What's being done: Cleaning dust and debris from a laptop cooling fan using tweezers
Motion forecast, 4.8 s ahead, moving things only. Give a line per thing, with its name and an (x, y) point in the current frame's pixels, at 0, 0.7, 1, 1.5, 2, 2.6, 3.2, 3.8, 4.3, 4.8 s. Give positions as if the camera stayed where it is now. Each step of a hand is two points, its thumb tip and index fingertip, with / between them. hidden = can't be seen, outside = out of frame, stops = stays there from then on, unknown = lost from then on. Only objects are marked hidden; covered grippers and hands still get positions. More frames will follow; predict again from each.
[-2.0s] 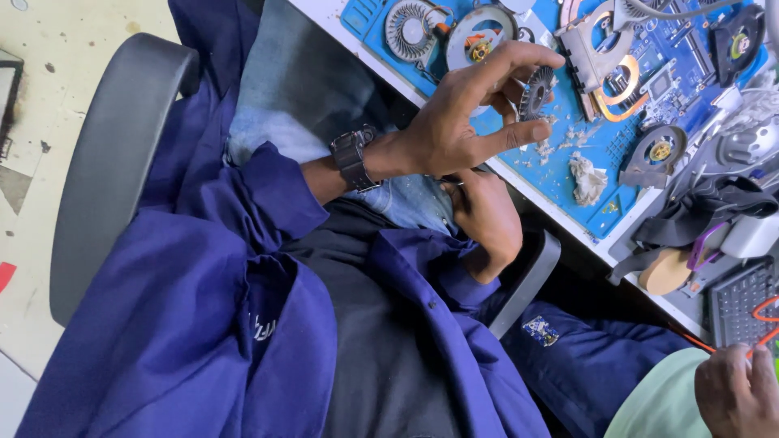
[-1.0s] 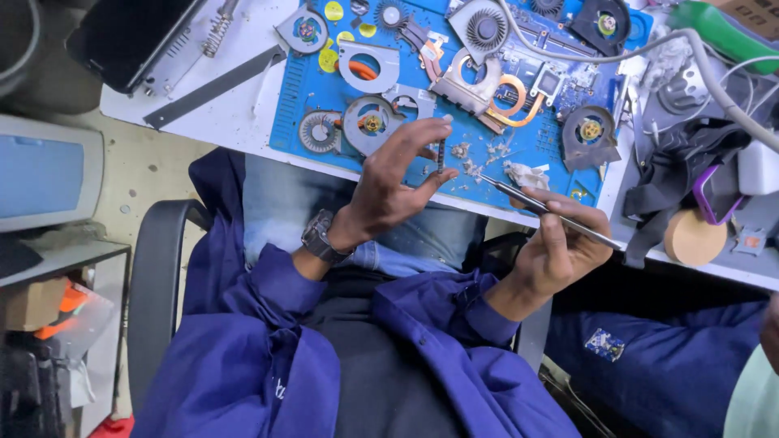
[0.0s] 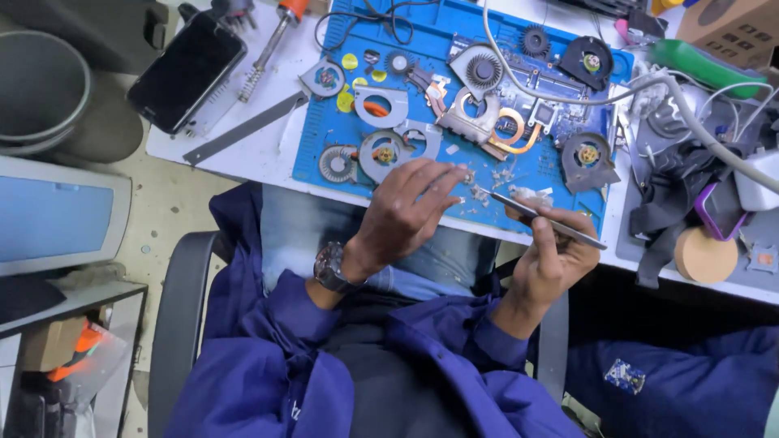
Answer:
black fan impeller: (439, 174) (428, 171) (430, 164) (437, 170) (437, 170) (437, 170) (437, 170) (437, 170) (447, 183) (451, 184)
metal tweezers: (542, 219) (539, 217) (542, 218) (513, 226) (507, 220) (505, 227) (508, 232) (523, 228) (522, 225) (514, 223)
left hand: (463, 196)/(469, 168) (445, 191)/(449, 200) (449, 182)/(455, 185) (444, 175)/(449, 165) (450, 182)/(451, 166) (448, 191)/(452, 163) (446, 201)/(455, 170) (444, 177)/(433, 146) (447, 182)/(450, 168) (450, 185)/(458, 163)
right hand: (533, 215)/(540, 213) (539, 217)/(541, 216) (542, 220)/(545, 217) (502, 230)/(522, 228) (493, 226)/(511, 221) (488, 231)/(503, 229) (474, 222)/(486, 227) (486, 214)/(497, 220) (486, 210)/(496, 216) (485, 211)/(495, 213)

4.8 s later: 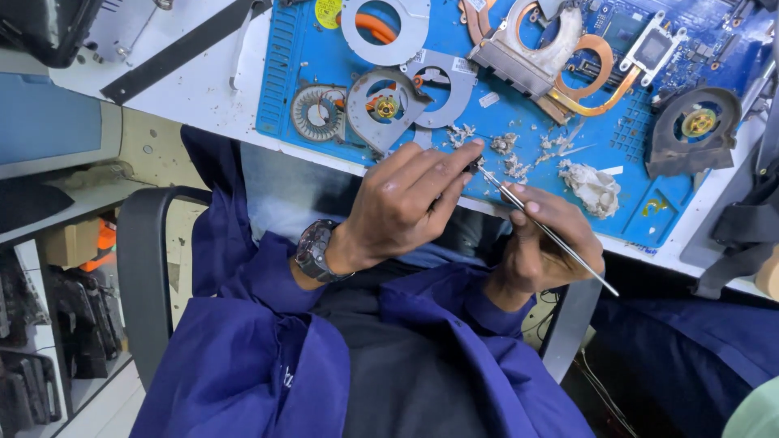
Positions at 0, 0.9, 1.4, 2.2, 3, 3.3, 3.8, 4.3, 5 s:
black fan impeller: (471, 165) (473, 167) (469, 158) (462, 144) stops
metal tweezers: (549, 231) (540, 233) (539, 233) (566, 248) (562, 248) (562, 250) (559, 259) (566, 254) (565, 257)
left hand: (468, 172)/(485, 143) (472, 170)/(493, 142) (472, 171)/(498, 144) (504, 192)/(499, 164) (492, 171)/(505, 172) (495, 178)/(506, 177) (501, 191)/(502, 188) (483, 185)/(492, 184) (498, 188)/(505, 188)
right hand: (511, 209)/(527, 209) (497, 203)/(513, 205) (497, 201)/(510, 204) (538, 211)/(546, 220) (517, 220)/(536, 231) (527, 231)/(535, 235) (522, 263)/(519, 240) (526, 236)/(540, 239) (525, 232)/(531, 241)

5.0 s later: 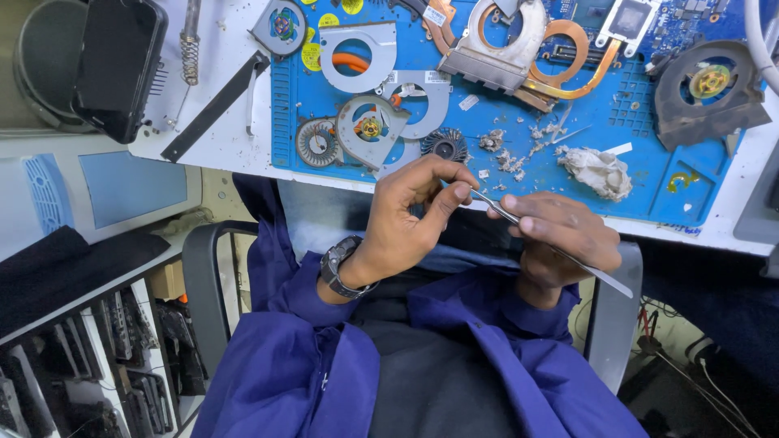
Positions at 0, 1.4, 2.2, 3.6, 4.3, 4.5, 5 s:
black fan impeller: (444, 147) (444, 147) (444, 147) (440, 183) (445, 186) (448, 187) (437, 172)
metal tweezers: (550, 242) (545, 240) (537, 244) (564, 229) (547, 212) (546, 213) (548, 220)
left hand: (467, 182)/(476, 181) (461, 188)/(467, 177) (458, 194)/(463, 181) (452, 185)/(447, 162) (452, 176)/(450, 169) (449, 174)/(449, 172) (428, 169)/(427, 176)
right hand: (505, 221)/(516, 230) (499, 225)/(515, 228) (488, 231)/(499, 232) (532, 227)/(548, 214) (523, 204)/(535, 198) (519, 205)/(531, 200) (526, 212)/(538, 207)

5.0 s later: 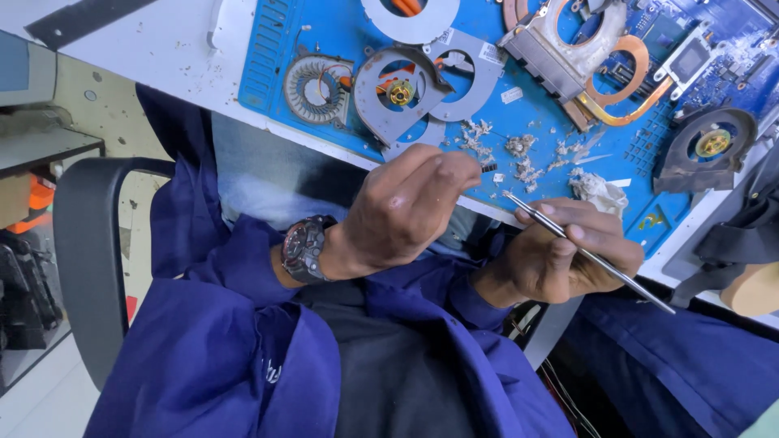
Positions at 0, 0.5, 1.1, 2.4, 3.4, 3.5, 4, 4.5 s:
black fan impeller: (480, 169) (496, 176) (492, 174) (498, 173) (503, 172) (504, 172) (491, 166) (495, 178)
metal tweezers: (589, 252) (582, 260) (537, 282) (571, 258) (564, 255) (563, 255) (579, 254) (582, 254)
left hand: (481, 167)/(474, 173) (484, 171)/(493, 173) (486, 177)/(490, 177) (497, 175)/(487, 186) (503, 172)/(493, 182) (504, 173)/(494, 183) (485, 181)/(502, 176) (506, 199)/(510, 182)
right hand: (568, 239)/(576, 234) (556, 243)/(569, 239) (514, 250)/(528, 254) (552, 241)/(557, 239) (537, 232)/(540, 231) (535, 230)/(537, 231) (555, 233)/(565, 236) (552, 230)/(565, 230)

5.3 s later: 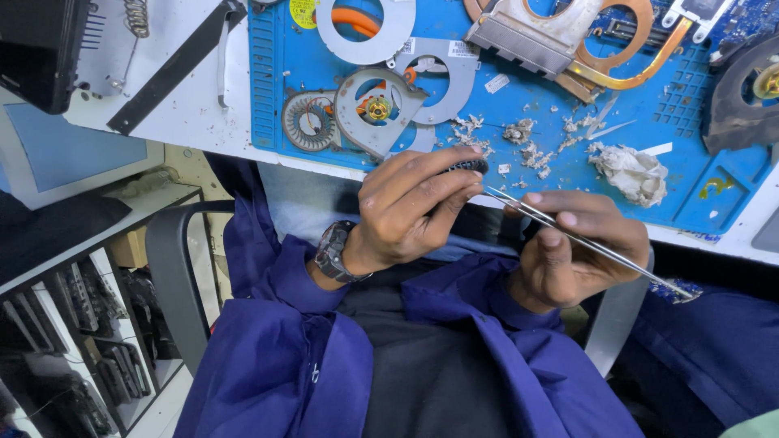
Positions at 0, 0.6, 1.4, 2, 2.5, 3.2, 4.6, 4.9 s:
metal tweezers: (588, 242) (582, 246) (577, 255) (582, 254) (577, 256) (574, 241) (569, 259) (564, 258)
left hand: (475, 183)/(477, 176) (481, 181)/(476, 179) (471, 181)/(483, 180) (462, 191)/(481, 183) (459, 192)/(480, 183) (445, 191)/(478, 180) (476, 172)/(468, 175) (474, 172)/(467, 179)
right hand: (548, 228)/(568, 217) (539, 231)/(558, 219) (528, 241)/(545, 227) (535, 239)/(556, 225) (528, 235)/(549, 226) (522, 225)/(541, 215) (497, 222)/(527, 226) (496, 221)/(527, 226)

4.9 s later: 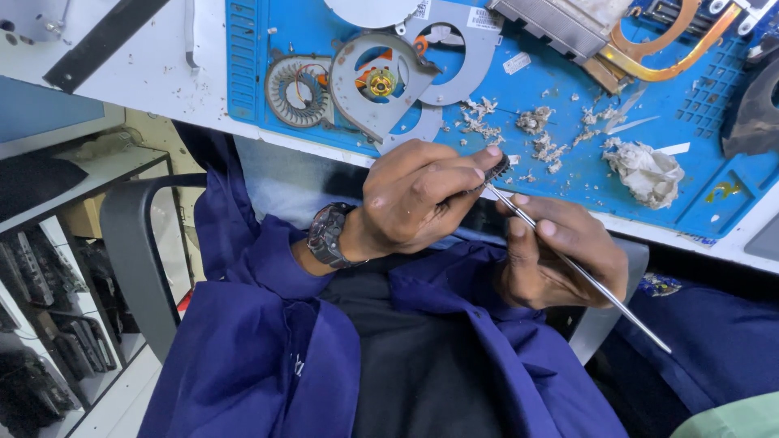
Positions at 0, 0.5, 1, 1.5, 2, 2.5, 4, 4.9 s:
black fan impeller: (491, 172) (490, 171) (488, 171) (486, 179) (481, 191) (498, 167) (508, 174) (503, 178)
metal tweezers: (577, 268) (552, 278) (573, 281) (595, 284) (594, 291) (570, 286) (555, 294) (590, 310)
left hand: (488, 169)/(481, 177) (486, 171)/(478, 184) (483, 171)/(494, 189) (488, 175)/(491, 180) (495, 174)/(502, 170) (496, 163)/(503, 166) (501, 178)/(516, 173) (510, 172)/(510, 173)
right hand: (506, 223)/(539, 229) (497, 233)/(515, 236) (517, 255)/(528, 233) (527, 247)/(555, 255) (529, 234)/(561, 257) (510, 240)/(521, 241) (518, 264)/(512, 246) (528, 253)/(540, 251)

